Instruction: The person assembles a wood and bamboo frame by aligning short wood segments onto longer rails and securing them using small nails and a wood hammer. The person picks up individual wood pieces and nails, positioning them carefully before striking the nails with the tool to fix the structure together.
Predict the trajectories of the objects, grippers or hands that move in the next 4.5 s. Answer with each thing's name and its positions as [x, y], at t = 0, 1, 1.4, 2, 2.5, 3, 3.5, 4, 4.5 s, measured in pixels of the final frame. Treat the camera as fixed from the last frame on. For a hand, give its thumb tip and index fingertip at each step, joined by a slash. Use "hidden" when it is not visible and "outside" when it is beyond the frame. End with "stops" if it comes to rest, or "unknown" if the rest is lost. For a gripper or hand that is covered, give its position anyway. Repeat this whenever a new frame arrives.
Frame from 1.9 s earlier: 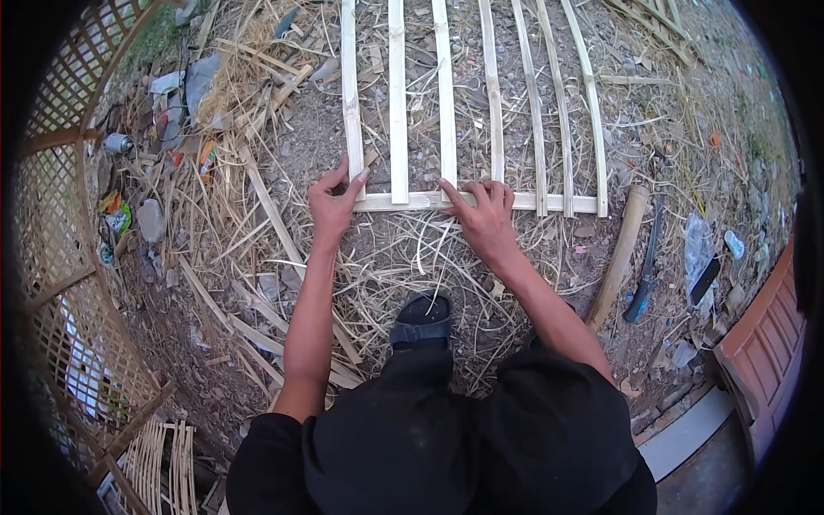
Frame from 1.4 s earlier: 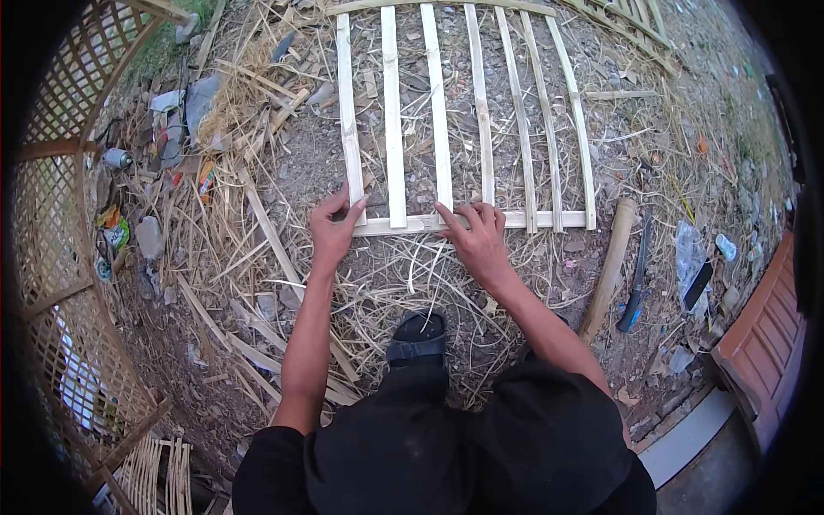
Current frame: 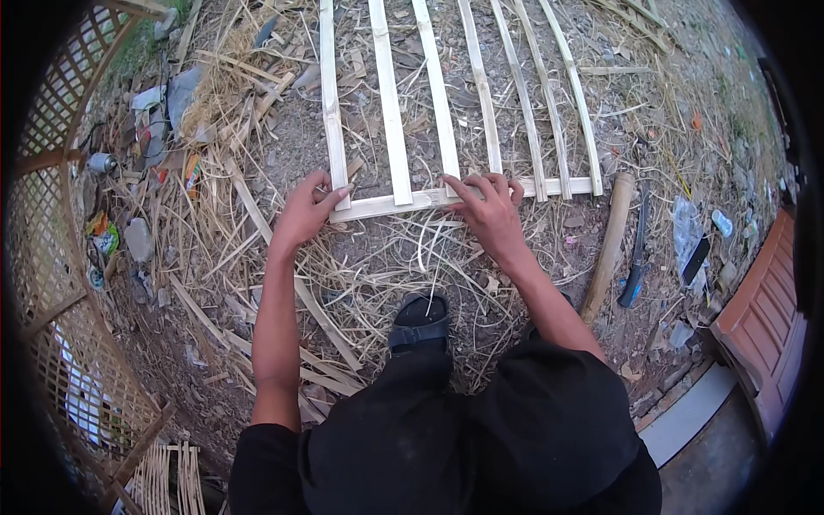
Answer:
pale bamboo slat: [331, 100] [338, 110] [340, 110] [339, 110] [344, 111] [342, 106] [343, 104] [343, 91] [347, 102]
pale bamboo cross rail: [466, 194] [491, 199] [488, 198] [487, 198] [488, 197] [488, 191] [493, 191] [497, 181] [497, 180]
left hand: [346, 190]/[333, 193] [362, 203]/[366, 213] [362, 200]/[362, 213] [359, 202]/[362, 209] [365, 202]/[368, 202] [361, 194]/[356, 181] [364, 195]/[357, 179] [367, 185]/[361, 170] [366, 193]/[350, 172]
right hand: [454, 208]/[448, 176] [388, 237]/[396, 206] [387, 233]/[398, 204] [387, 227]/[400, 206] [414, 214]/[421, 187] [432, 203]/[432, 217] [424, 193]/[427, 202] [431, 182]/[432, 191] [427, 184]/[431, 193]

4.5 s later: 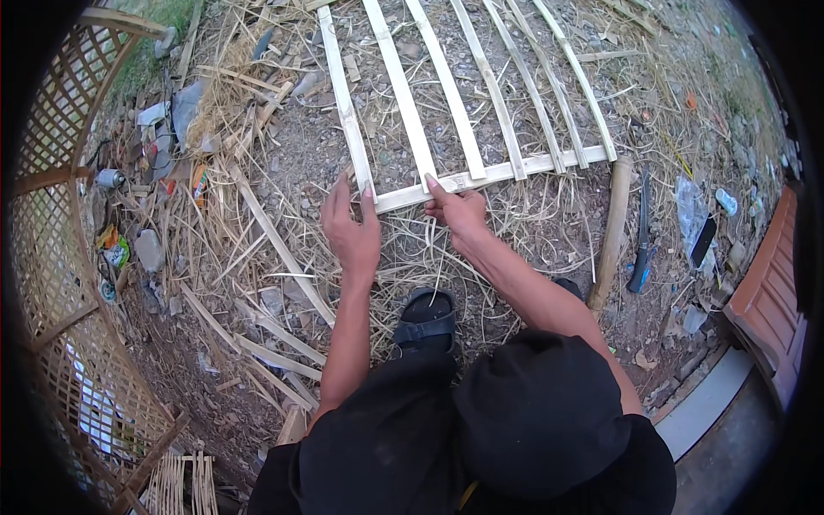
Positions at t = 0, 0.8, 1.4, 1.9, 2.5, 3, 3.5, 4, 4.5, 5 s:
pale bamboo slat: [445, 75] [445, 75] [451, 82] [447, 73] [446, 74] [446, 73] [448, 82] [448, 89] stops
left hand: [368, 192]/[351, 173] [451, 197]/[452, 146] [461, 199]/[480, 148] [461, 198]/[477, 147] [462, 198]/[477, 140] [459, 199]/[477, 151] [467, 198]/[478, 153] stops
right hand: [428, 181]/[432, 190] [472, 164]/[473, 183] [473, 167]/[476, 182] [472, 170]/[477, 182] [467, 169]/[475, 178] [466, 170]/[473, 177] [471, 173]/[478, 180] [471, 175]/[480, 183] [484, 189]/[482, 190] [484, 201]/[480, 203]

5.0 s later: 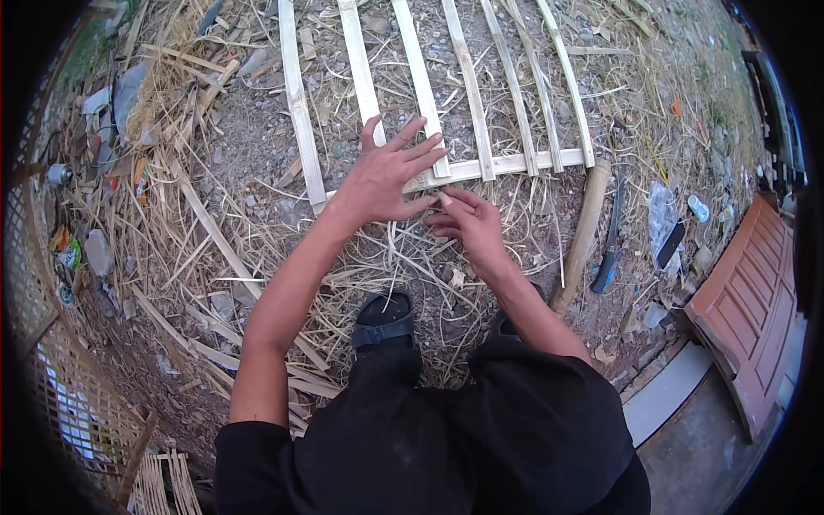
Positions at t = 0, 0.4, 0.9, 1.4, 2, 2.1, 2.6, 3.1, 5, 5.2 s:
pale bamboo slat: [421, 75] [414, 68] [414, 74] [416, 75] [411, 47] [411, 41] [413, 50] [414, 64] stops
left hand: [428, 195]/[444, 149] [441, 149]/[434, 127] [449, 148]/[438, 125] [447, 148]/[434, 127] [447, 149]/[439, 124] [446, 148]/[439, 124] [442, 137]/[432, 126] [429, 163]/[437, 129] [410, 174]/[421, 124] [409, 175]/[421, 127]
right hand: [444, 197]/[439, 198] [379, 231]/[379, 206] [369, 207]/[377, 166] [366, 200]/[383, 167] [369, 196]/[383, 171] [375, 198]/[387, 175] [427, 201]/[440, 162] [430, 202]/[436, 165] [592, 250]/[603, 249] [597, 255]/[606, 257]

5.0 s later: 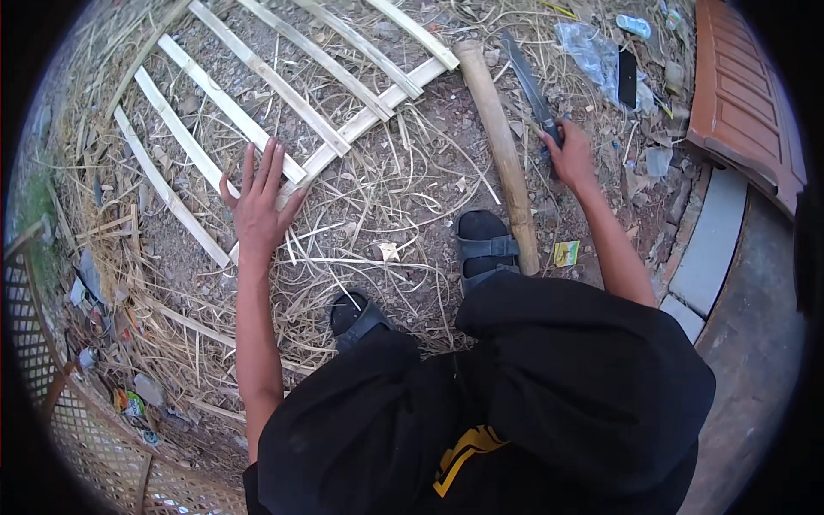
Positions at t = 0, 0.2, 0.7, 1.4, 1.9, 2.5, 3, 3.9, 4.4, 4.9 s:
thick bamboo stick hammer: [501, 152] [501, 152] [501, 152] [501, 152] [501, 152] [501, 152] [501, 152] [500, 149] [508, 144] [371, 182]
dark machete: [536, 103] [548, 99] [505, 105] stops
small nail: hidden hidden hidden hidden [496, 87] [373, 203] [298, 167] stops
left hand: [301, 188]/[278, 145] [302, 189]/[279, 147] [301, 197]/[271, 157] [314, 199]/[280, 159] [304, 193]/[272, 159] [362, 204]/[354, 193] [297, 176]/[295, 170] stops
right hand: [542, 135]/[556, 126] [551, 137]/[562, 133] [585, 91]/[582, 94] [612, 83]/[617, 88] [498, 90]/[493, 91] [400, 204]/[386, 206] [502, 179]/[499, 173] [501, 179]/[525, 167] [516, 191]/[527, 185] [445, 226]/[451, 191]

